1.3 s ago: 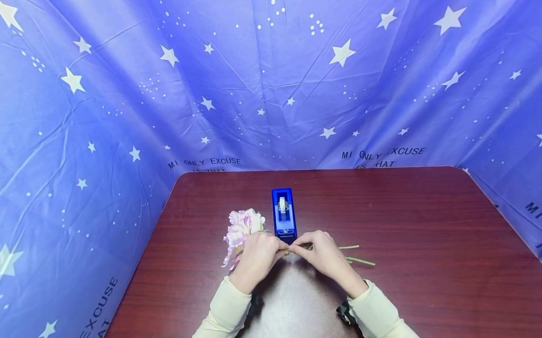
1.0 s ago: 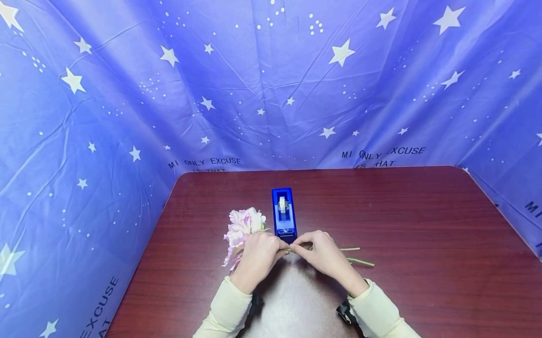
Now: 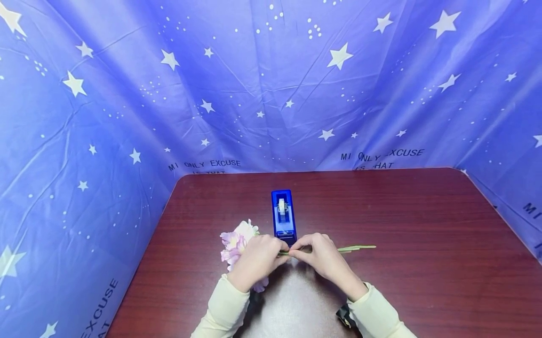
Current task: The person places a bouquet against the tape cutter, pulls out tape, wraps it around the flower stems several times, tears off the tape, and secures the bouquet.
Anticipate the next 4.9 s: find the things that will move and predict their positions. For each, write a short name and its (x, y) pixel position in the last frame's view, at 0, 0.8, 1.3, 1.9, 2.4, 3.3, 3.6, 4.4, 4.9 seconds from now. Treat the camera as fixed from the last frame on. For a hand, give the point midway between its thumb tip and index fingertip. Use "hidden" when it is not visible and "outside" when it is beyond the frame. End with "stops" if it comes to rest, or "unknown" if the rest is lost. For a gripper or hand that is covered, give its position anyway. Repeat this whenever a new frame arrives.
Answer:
left hand: (296, 257) (296, 259) (296, 258) (295, 261) (297, 261) (293, 260) (292, 259) (291, 257) (294, 245)
right hand: (296, 254) (295, 256) (295, 254) (295, 259) stops

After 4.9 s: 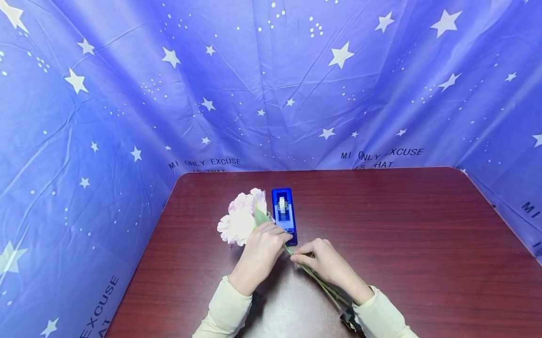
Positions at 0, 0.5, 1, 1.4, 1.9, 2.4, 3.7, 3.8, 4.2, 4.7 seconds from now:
pink and white flower bouquet: (286, 249) (288, 238) (289, 228) (292, 224) (297, 224) (304, 223) (320, 221) (322, 221) (330, 223) (338, 225)
left hand: (295, 243) (301, 233) (296, 238) (305, 247) (315, 254) (320, 254) (335, 256) (337, 257) (345, 259) (354, 259)
right hand: (298, 260) (298, 248) (298, 239) (299, 235) (304, 234) (309, 231) (325, 232) (327, 232) (336, 233) (344, 234)

